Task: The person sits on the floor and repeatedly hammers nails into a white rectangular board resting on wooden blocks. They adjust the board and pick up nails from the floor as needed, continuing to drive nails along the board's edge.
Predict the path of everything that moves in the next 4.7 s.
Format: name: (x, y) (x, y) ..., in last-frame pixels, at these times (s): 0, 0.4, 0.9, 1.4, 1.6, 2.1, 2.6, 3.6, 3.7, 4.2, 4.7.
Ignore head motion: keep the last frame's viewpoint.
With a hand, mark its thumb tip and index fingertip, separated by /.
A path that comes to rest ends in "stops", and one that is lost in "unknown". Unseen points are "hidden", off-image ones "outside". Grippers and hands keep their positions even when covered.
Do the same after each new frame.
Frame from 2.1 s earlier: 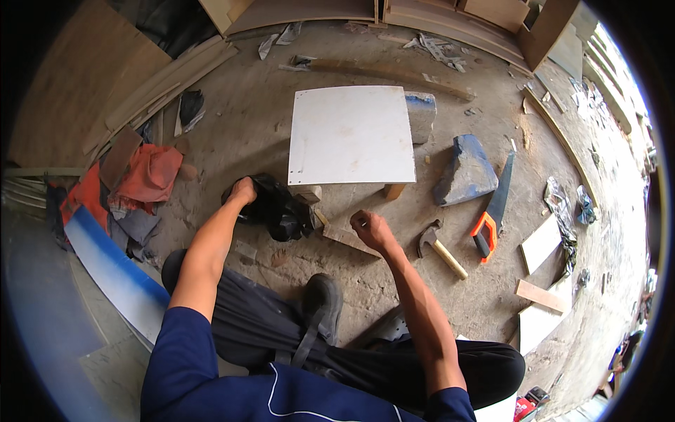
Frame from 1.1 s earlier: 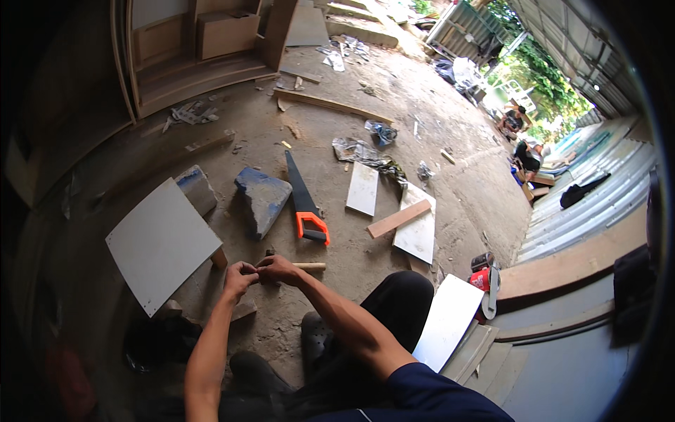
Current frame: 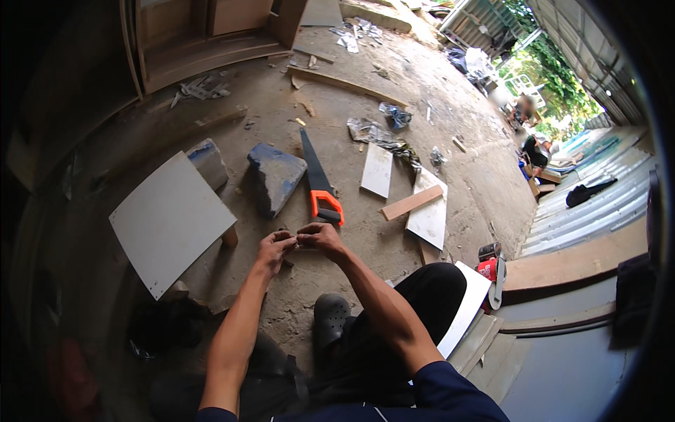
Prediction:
bunch of small nails: (296, 238) (297, 228) (313, 214) (308, 206) (305, 208) (278, 197) (275, 183) (281, 176) stops
small metal nail: hidden hidden hidden hidden hidden hidden hidden (269, 186) (253, 183) (196, 210) (221, 218)
left hand: (293, 238)/(289, 233) (294, 231)/(291, 225) (311, 221)/(309, 211) (306, 208)/(301, 205) (300, 212)/(295, 210) (279, 200)/(275, 201) (271, 186)/(266, 185) (265, 183)/(258, 175) (250, 183)/(245, 179) (201, 211)/(195, 209) (221, 219)/(216, 219)
right hand: (299, 236)/(299, 233) (300, 226)/(300, 223) (317, 214)/(315, 210) (310, 205)/(311, 202) (305, 207)/(307, 203) (281, 193)/(280, 190) (278, 180)/(279, 176) (265, 191)/(261, 195) (251, 189)/(247, 191) (225, 245)/(216, 210) (228, 247)/(229, 224)

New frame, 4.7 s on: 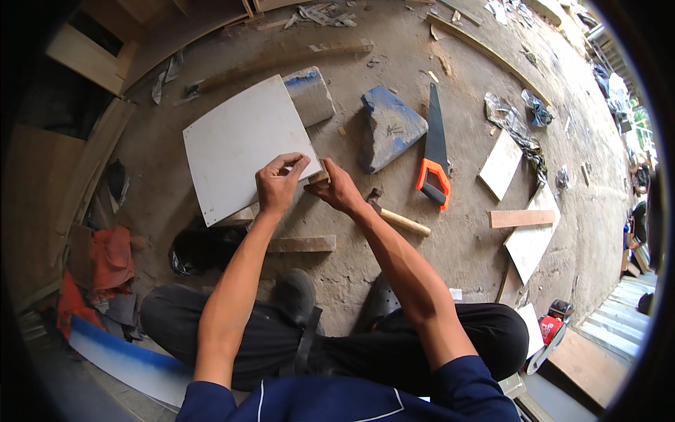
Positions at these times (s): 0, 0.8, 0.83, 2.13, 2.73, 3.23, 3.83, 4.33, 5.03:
left hand: (306, 160)/(301, 157) (314, 163)/(311, 158) (314, 163)/(311, 158) (310, 164)/(306, 159) (313, 163)/(310, 159) (318, 163)/(314, 161) (319, 163)/(315, 161) (317, 164)/(315, 159) (313, 165)/(312, 159)

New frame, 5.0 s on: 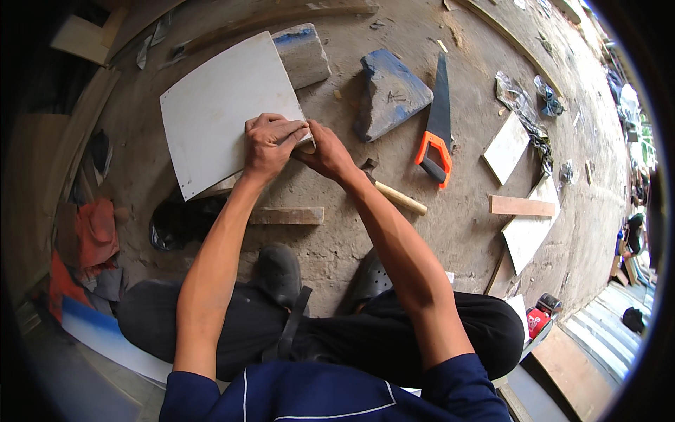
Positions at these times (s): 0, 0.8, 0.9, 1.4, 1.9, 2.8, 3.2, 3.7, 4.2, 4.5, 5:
small metal nail: (307, 128) (298, 136) (299, 137) (307, 134) (301, 133) (296, 133) (292, 136) (288, 137) (288, 138) (293, 137) (301, 135)
left hand: (304, 132)/(303, 125) (296, 140)/(297, 134) (296, 139)/(297, 134) (302, 137)/(304, 133) (299, 138)/(300, 132) (295, 135)/(294, 131) (289, 138)/(290, 133) (285, 138)/(286, 133) (285, 140)/(287, 135) (288, 138)/(291, 133) (298, 138)/(300, 132)
right hand: (294, 153)/(302, 128) (374, 186)/(386, 179) (379, 195)/(390, 189) (389, 202)/(390, 191) (385, 198)/(386, 194) (384, 199)/(384, 193) (377, 188)/(378, 190) (347, 170)/(346, 162) (304, 157)/(301, 134) (325, 154)/(323, 135) (384, 198)/(385, 188)

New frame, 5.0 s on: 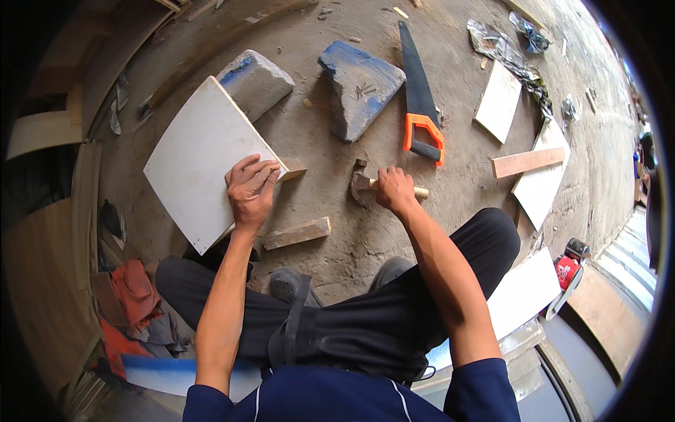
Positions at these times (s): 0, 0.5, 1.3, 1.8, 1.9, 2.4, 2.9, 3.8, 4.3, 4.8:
claw hammer with wooden handle: (382, 187) (380, 186) (328, 175) (307, 184) (307, 181) (300, 186) (306, 186) (344, 190) (337, 188) (310, 190)
right hand: (384, 189)/(382, 178) (374, 184)/(376, 180) (311, 174)/(314, 160) (298, 182)/(300, 163) (301, 180)/(303, 161) (291, 183)/(292, 164) (301, 184)/(302, 162) (330, 189)/(342, 188) (322, 188)/(324, 167) (302, 188)/(302, 165)

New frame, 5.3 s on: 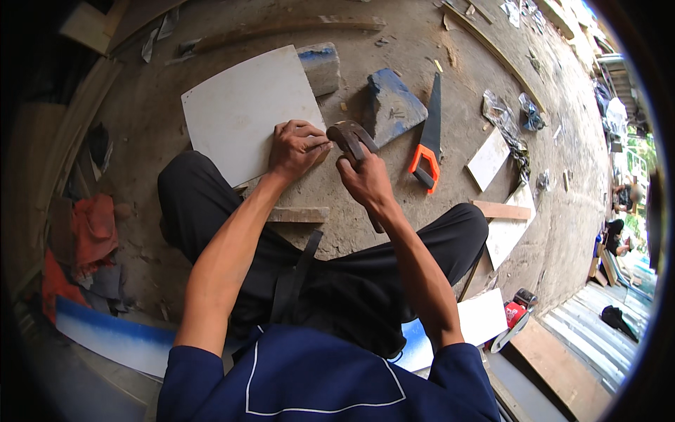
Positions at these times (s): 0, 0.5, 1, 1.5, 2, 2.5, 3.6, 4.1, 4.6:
left hand: (327, 148)/(326, 141) (330, 146)/(330, 140) (322, 158)/(325, 128) (321, 155)/(323, 123) stops
right hand: (346, 166)/(344, 154) (346, 164)/(347, 143) (348, 155)/(350, 137) (348, 154)/(350, 141) (354, 161)/(354, 141) (346, 165)/(347, 143) (343, 164)/(343, 145) (347, 158)/(346, 133) (347, 166)/(344, 143)

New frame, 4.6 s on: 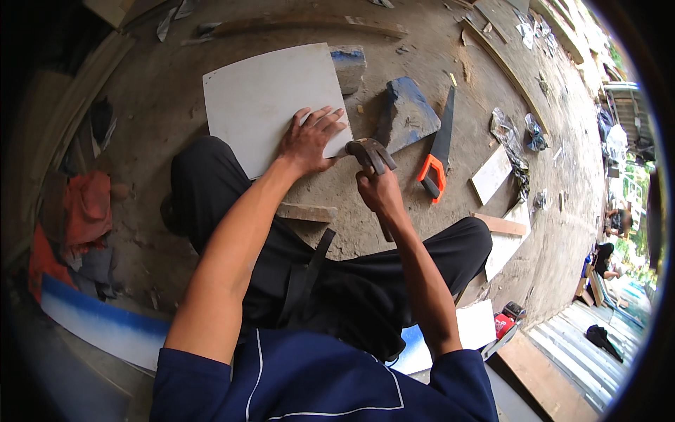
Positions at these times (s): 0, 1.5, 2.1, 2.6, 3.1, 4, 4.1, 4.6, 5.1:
claw hammer with wooden handle: (372, 172) (425, 199) (476, 238) (482, 229) (436, 209) (403, 211) stops
small metal nail: hidden hidden hidden hidden hidden (410, 127) (421, 155) (330, 115) (342, 133)
left hand: (336, 157)/(344, 124) (335, 159)/(339, 123) (434, 219)/(417, 180) (425, 200)/(398, 176) (397, 123)/(391, 120) (412, 126)/(410, 125) (420, 152)/(417, 150) (331, 116)/(327, 115) (340, 134)/(338, 132)
right hand: (365, 170)/(364, 147) (382, 179)/(385, 166) (392, 198)/(395, 180) (394, 198)/(396, 181) (399, 211)/(402, 210) (378, 217)/(385, 216) (382, 218)/(388, 218) (371, 190)/(377, 187) (327, 160)/(332, 134)

